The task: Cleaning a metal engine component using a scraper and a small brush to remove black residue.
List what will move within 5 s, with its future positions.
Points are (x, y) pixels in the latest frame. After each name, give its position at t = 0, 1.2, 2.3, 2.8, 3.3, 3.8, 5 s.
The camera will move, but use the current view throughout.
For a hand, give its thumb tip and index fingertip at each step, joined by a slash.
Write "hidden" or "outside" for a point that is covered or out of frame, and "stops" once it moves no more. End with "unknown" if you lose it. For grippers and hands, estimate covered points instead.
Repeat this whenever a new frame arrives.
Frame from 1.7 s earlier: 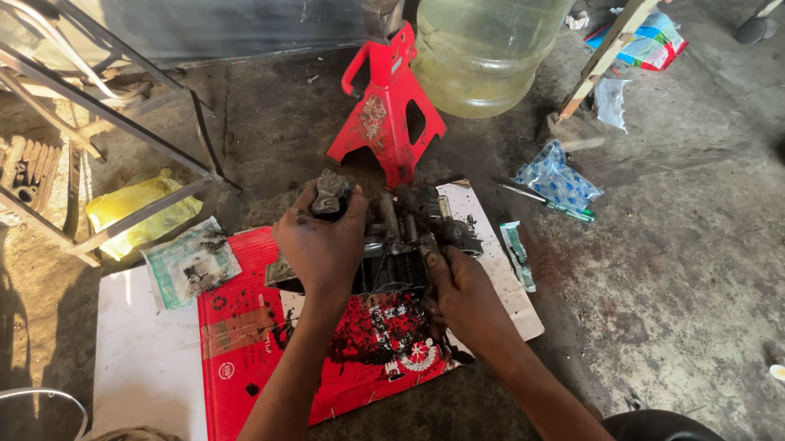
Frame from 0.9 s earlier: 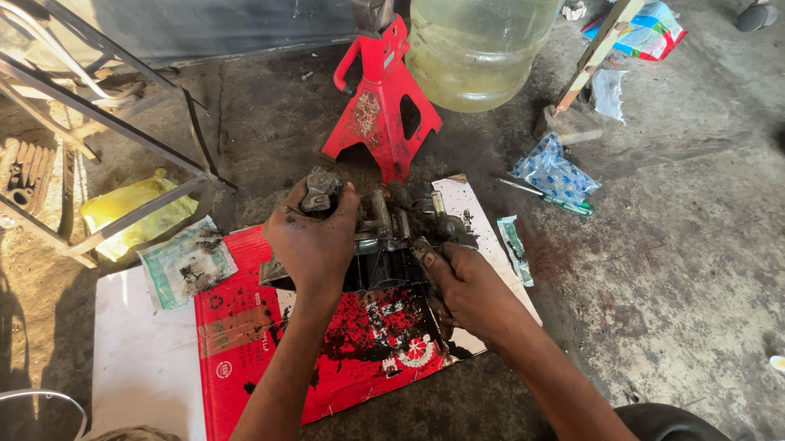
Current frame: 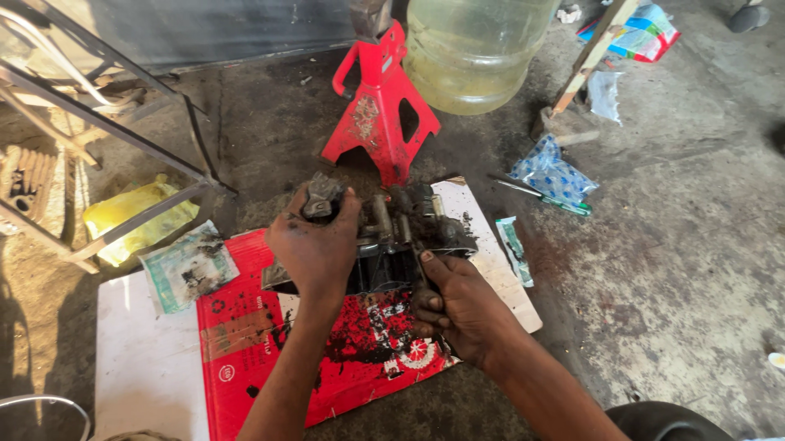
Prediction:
dark metal scraper: (420, 257) (418, 229) (442, 236) (425, 245) (427, 243) (431, 246) (422, 245)
right hand: (426, 253)/(429, 279) (418, 232)/(425, 237) (453, 248)/(457, 248) (434, 258)/(430, 247) (442, 259)/(427, 237) (437, 260)/(436, 256) (423, 263)/(434, 258)

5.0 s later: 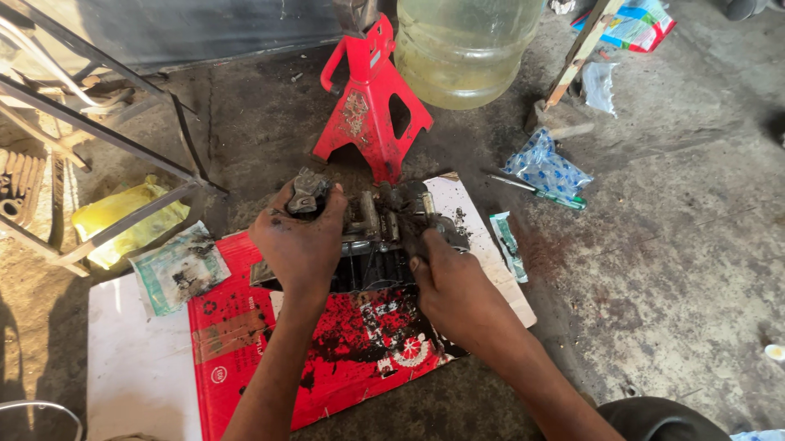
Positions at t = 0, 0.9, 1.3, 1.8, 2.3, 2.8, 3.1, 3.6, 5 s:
dark metal scraper: (415, 243) (409, 246) (408, 245) (407, 237) (414, 243) (438, 235) (419, 254) (418, 254) (448, 225)
right hand: (415, 261)/(426, 256) (402, 265)/(401, 251) (406, 276)/(416, 277) (403, 260)/(414, 255) (422, 273)/(433, 273) (436, 256)/(443, 274) (417, 277)/(411, 287) (420, 268)/(421, 294) (446, 229)/(450, 216)

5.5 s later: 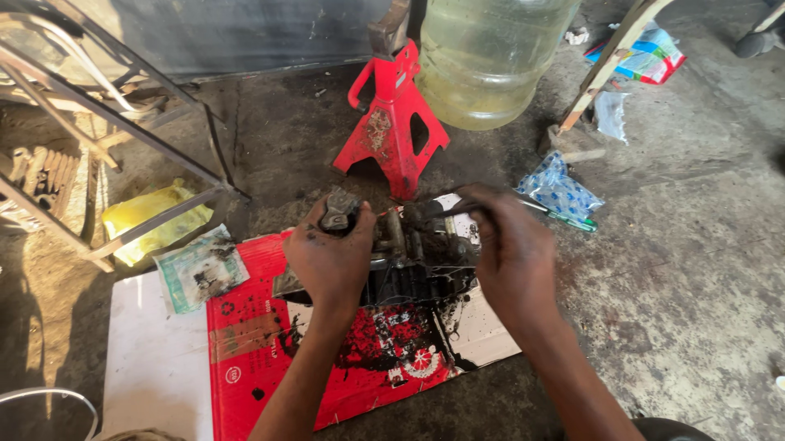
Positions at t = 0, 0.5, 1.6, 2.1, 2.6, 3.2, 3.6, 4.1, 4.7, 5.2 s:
dark metal scraper: (459, 209) (441, 223) (447, 216) (464, 207) (445, 217) (440, 222) (472, 200) (441, 213) (421, 234) (412, 230)
right hand: (478, 213)/(468, 196) (464, 227)/(454, 206) (478, 230)/(461, 206) (483, 215)/(477, 198) (465, 223)/(460, 202) (449, 230)/(464, 195) (481, 209)/(499, 175) (441, 220)/(458, 214) (439, 251)/(428, 230) (421, 256)/(410, 221)

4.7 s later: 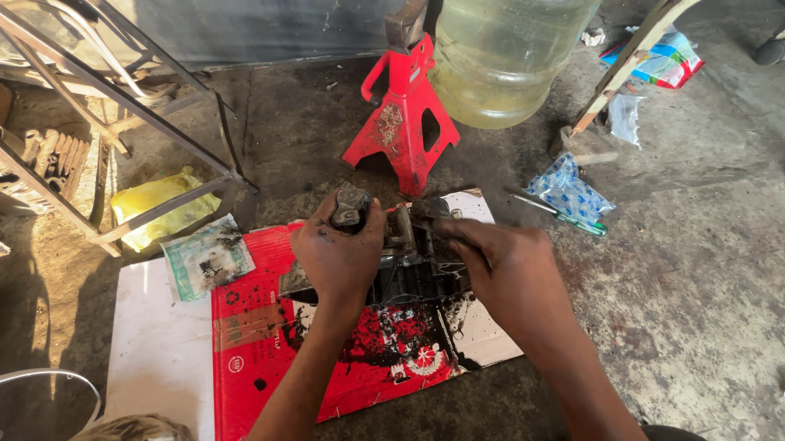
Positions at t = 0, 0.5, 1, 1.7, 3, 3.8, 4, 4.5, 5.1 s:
greasy metal engine casing: (392, 256) (395, 255) (392, 253) (394, 255) (416, 256) (420, 258) (420, 254) (421, 253) (412, 253)
dark metal scraper: (434, 227) (425, 222) (424, 221) (433, 225) (470, 215) (498, 211) (481, 219) (470, 214) (465, 221)
left hand: (375, 201)/(354, 192) (376, 203)/(357, 190) (375, 204)/(358, 194) (377, 203)/(360, 194) (406, 220)/(385, 199) (409, 222)/(380, 195) (407, 220)/(381, 195) (405, 220)/(380, 194) (392, 218)/(371, 197)
right hand: (452, 244)/(441, 222) (433, 248)/(424, 213) (434, 243)/(426, 212) (448, 249)/(442, 222) (481, 205)/(494, 206) (495, 206)/(508, 214) (483, 213)/(496, 214) (491, 204)/(502, 196) (499, 219)/(493, 209)

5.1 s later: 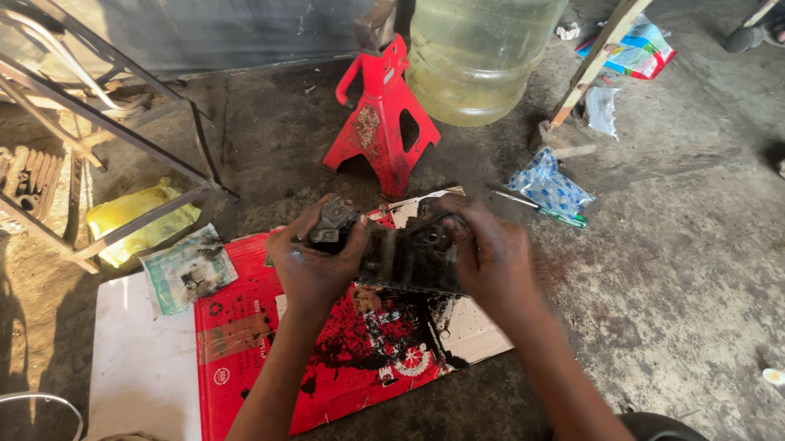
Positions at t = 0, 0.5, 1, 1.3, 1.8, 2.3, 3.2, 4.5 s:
dark metal scraper: (432, 219) (475, 189) (443, 210) (442, 211) (491, 186) (457, 200) (431, 209) (451, 209)
right hand: (465, 215)/(459, 205) (479, 198)/(476, 190) (463, 203)/(467, 190) (465, 201)/(470, 190) (491, 197)/(496, 182) (466, 203)/(468, 190) (457, 204)/(458, 204) (468, 210)/(473, 197)

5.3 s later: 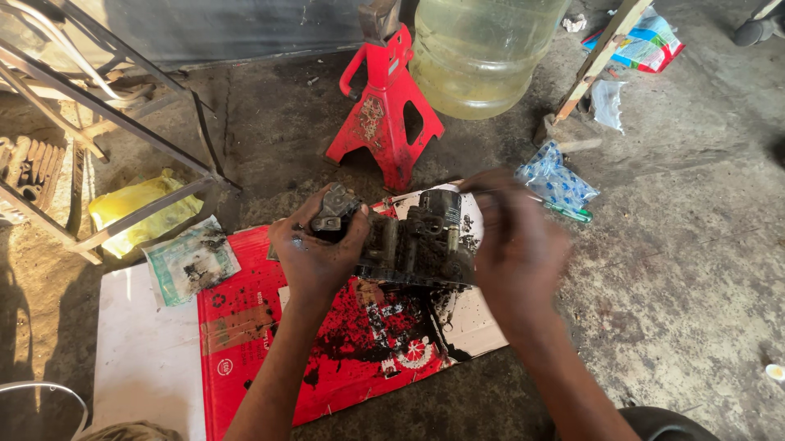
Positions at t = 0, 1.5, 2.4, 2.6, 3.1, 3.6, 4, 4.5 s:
dark metal scraper: (472, 187) (450, 197) (452, 203) (453, 205) (451, 204) (442, 213) (453, 199) (440, 199)
right hand: (478, 195)/(477, 189) (452, 205)/(457, 170) (439, 225)/(468, 169) (435, 226)/(467, 174) (438, 225)/(466, 176) (437, 238)/(448, 195) (441, 220)/(460, 164) (443, 210)/(437, 169)

